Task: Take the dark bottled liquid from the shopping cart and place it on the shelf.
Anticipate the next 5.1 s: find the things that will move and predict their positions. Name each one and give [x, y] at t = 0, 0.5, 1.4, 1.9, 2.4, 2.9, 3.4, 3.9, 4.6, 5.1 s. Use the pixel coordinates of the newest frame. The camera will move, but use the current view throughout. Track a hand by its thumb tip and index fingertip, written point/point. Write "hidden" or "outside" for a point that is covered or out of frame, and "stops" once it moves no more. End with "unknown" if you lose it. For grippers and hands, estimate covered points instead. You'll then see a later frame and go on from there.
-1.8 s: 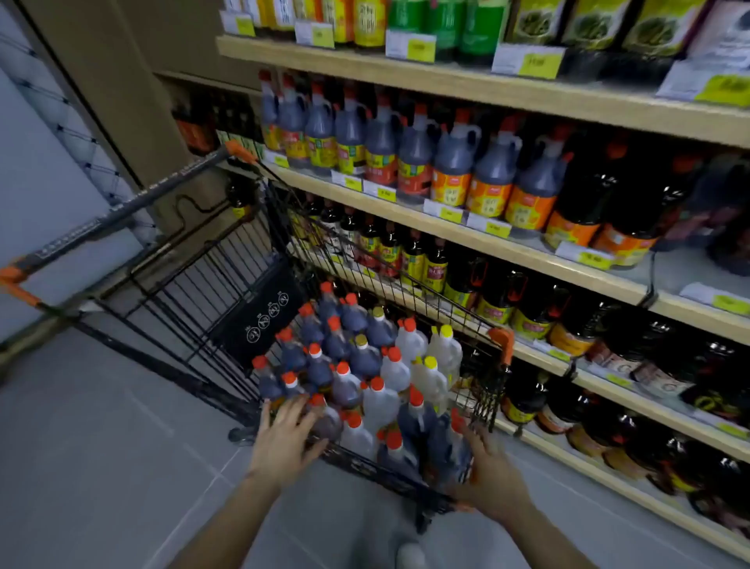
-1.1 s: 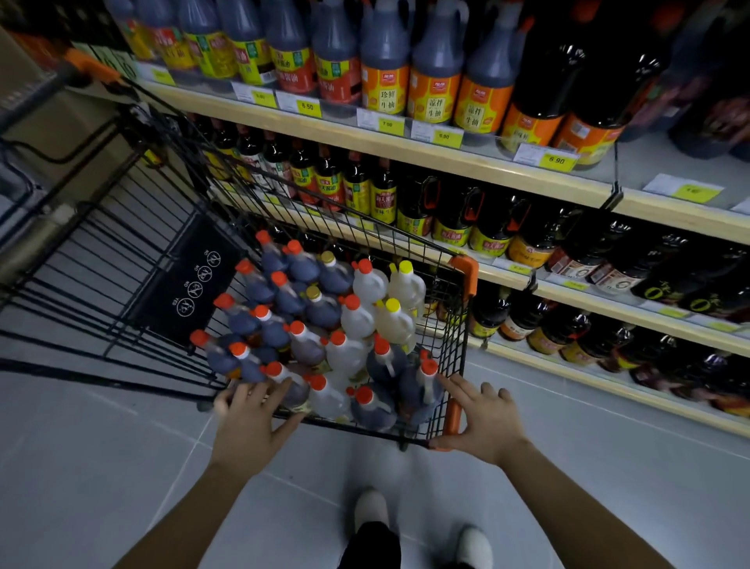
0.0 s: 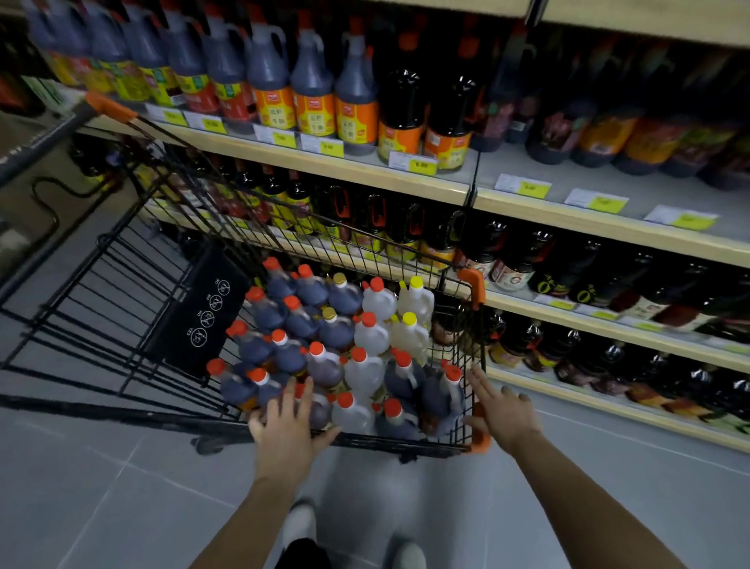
soy sauce jug with maroon label: [279, 284] [279, 284] [279, 284] [280, 266] [255, 239] [232, 204] [237, 186] [310, 210] [323, 224] [384, 174]
soy sauce jug with maroon label: [265, 312] [265, 312] [265, 312] [265, 312] [265, 312] [265, 312] [265, 312] [265, 312] [257, 258] [282, 199]
left hand: [336, 411]/[305, 401] [359, 392]/[334, 394] [168, 235]/[122, 187] [154, 216]/[110, 185] [162, 224]/[121, 199] [244, 249]/[253, 222] [258, 231]/[261, 211] [260, 274]/[247, 261] [253, 227]/[251, 239] [275, 128]/[272, 135]
right hand: [462, 414]/[469, 361] [479, 386]/[488, 344] [283, 253]/[287, 224] [281, 258]/[276, 244] [256, 229]/[255, 220] [215, 128]/[219, 109] [222, 185]/[241, 170] [301, 208]/[327, 207] [319, 225]/[346, 233] [385, 187]/[402, 189]

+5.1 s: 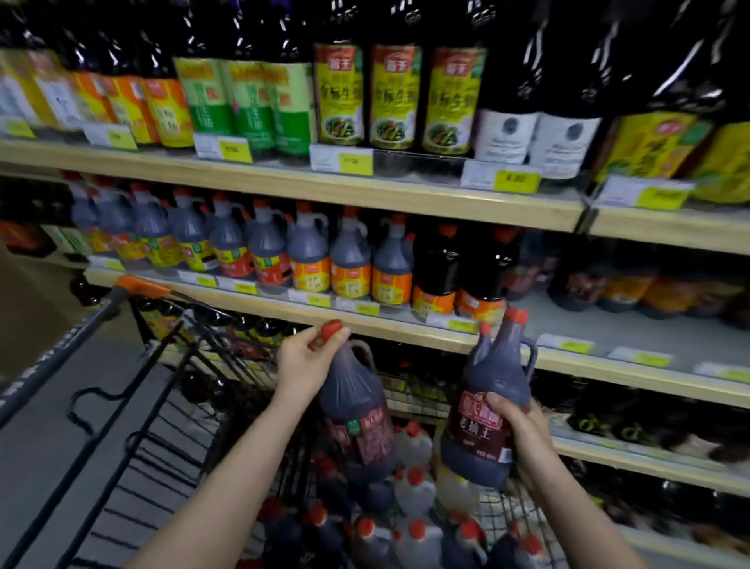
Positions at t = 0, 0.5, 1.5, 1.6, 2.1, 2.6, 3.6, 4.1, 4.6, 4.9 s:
soy sauce jug with maroon label: [490, 405] [621, 357] [562, 291] [565, 289] [571, 294] stops
soy sauce jug with maroon label: [355, 408] [473, 417] [474, 402] [480, 397] [579, 388] [622, 304] [572, 290] stops
left hand: [345, 331]/[340, 335] [462, 338]/[460, 347] [477, 331]/[467, 342] [486, 328]/[472, 344] [626, 342]/[624, 343] [553, 360]/[525, 317] [410, 441]/[389, 411] outside outside outside
right hand: [483, 408]/[484, 388] [593, 366]/[618, 333] [552, 307]/[570, 271] [555, 311]/[577, 272] [579, 428]/[595, 382] [617, 326]/[660, 289] [515, 424]/[525, 382] [312, 518]/[311, 478] [284, 517]/[288, 500] [280, 519]/[283, 501]

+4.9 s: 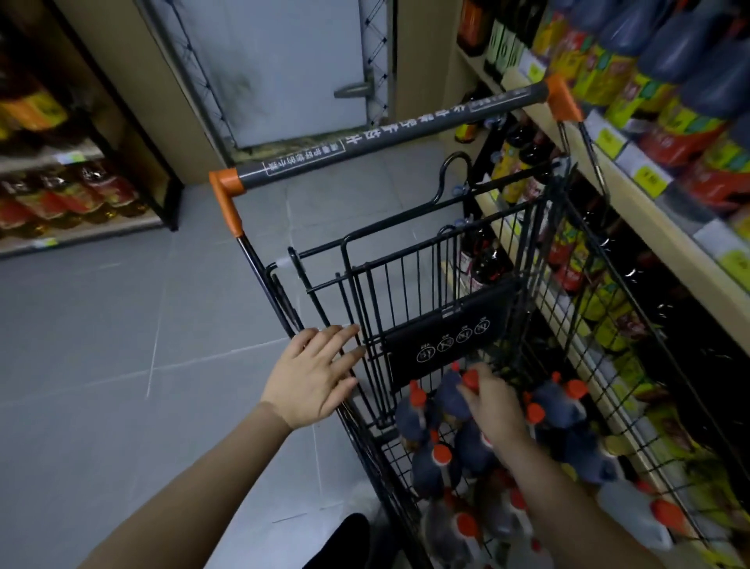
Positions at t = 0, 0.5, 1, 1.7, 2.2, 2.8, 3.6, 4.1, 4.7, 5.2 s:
soy sauce jug with orange label: [457, 393] [443, 445] [227, 457] [256, 431] [292, 418] outside hidden hidden hidden hidden
soy sauce jug with orange label: [416, 417] [416, 417] [416, 417] [419, 419] [468, 401] outside hidden hidden hidden hidden
left hand: [356, 370]/[353, 351] [442, 490]/[427, 357] [224, 495]/[258, 395] [268, 437]/[269, 397] [293, 461]/[314, 372] outside unknown
right hand: [461, 385]/[474, 377] [462, 353]/[471, 320] [362, 354]/[376, 301] [415, 402]/[428, 394] [516, 388]/[527, 387] unknown

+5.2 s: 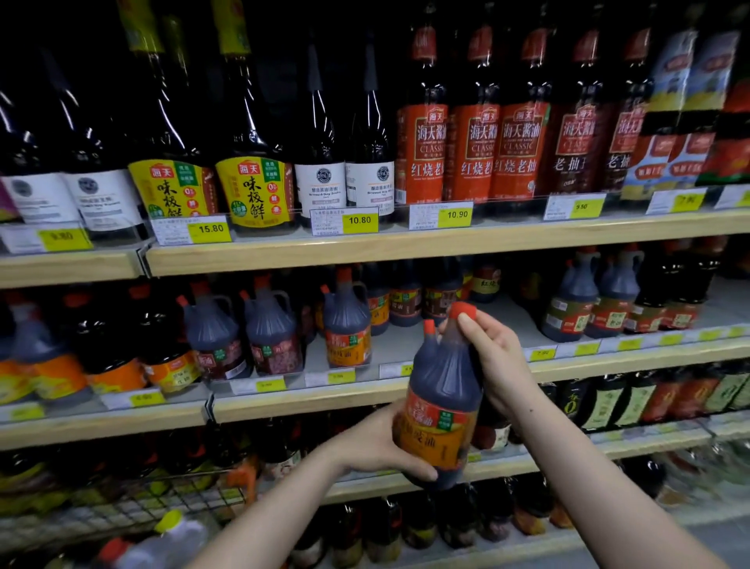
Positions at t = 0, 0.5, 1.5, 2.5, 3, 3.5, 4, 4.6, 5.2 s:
soy sauce jug with orange label: [441, 401] [433, 383] [368, 319] [373, 317] stops
left hand: [436, 475]/[437, 410] [457, 451]/[421, 400] [344, 382]/[326, 347] [293, 524]/[278, 471] outside outside outside outside outside
right hand: [454, 315]/[443, 318] [416, 412]/[452, 343] [350, 339]/[380, 290] [385, 468]/[388, 442] outside outside outside outside outside

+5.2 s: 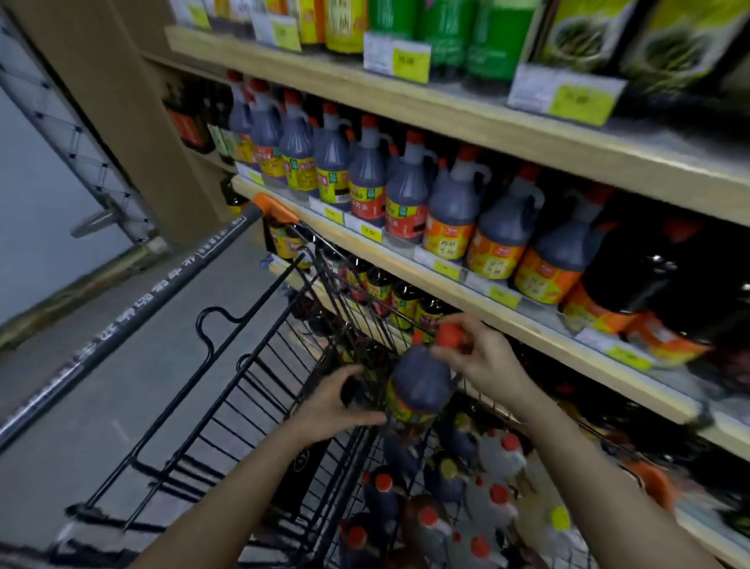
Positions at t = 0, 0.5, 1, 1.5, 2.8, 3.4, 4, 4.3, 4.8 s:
soy sauce jug with yellow and brown label: [421, 381] [460, 403] [558, 470] [518, 489] outside hidden hidden hidden outside
soy sauce jug with yellow and brown label: [402, 452] [402, 452] [402, 452] [411, 434] outside outside outside outside outside
left hand: [388, 411]/[367, 367] [462, 505]/[458, 443] [421, 433]/[413, 400] [417, 407]/[410, 411] outside unknown
right hand: [427, 351]/[436, 326] [468, 383]/[486, 356] [561, 450]/[561, 438] [510, 475]/[514, 466] outside unknown

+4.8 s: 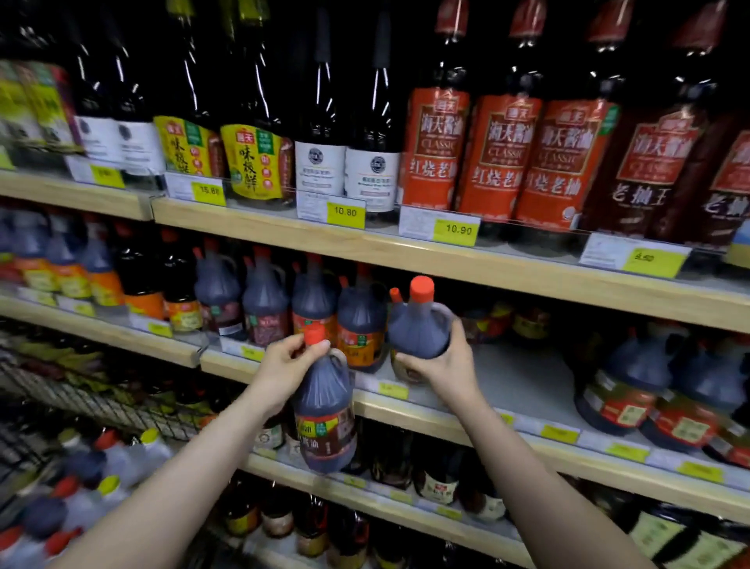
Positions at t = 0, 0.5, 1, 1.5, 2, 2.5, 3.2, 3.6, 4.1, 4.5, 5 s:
soy sauce jug with yellow and brown label: [418, 332] [400, 323] [413, 321] [413, 321] [413, 321] [413, 321] [413, 321] hidden hidden hidden hidden
soy sauce jug with yellow and brown label: [323, 402] [309, 390] [407, 389] [458, 329] [447, 341] [477, 338] [477, 338] hidden hidden hidden hidden
left hand: [325, 342]/[329, 342] [320, 336]/[323, 335] [414, 331]/[408, 347] [396, 359]/[387, 358] [393, 381]/[380, 367] [381, 470]/[367, 432] outside unknown
right hand: [397, 356]/[429, 316] [381, 332]/[408, 313] [373, 425]/[421, 385] [427, 354]/[479, 319] [413, 360]/[469, 339] [448, 458]/[454, 426] outside outside outside outside outside

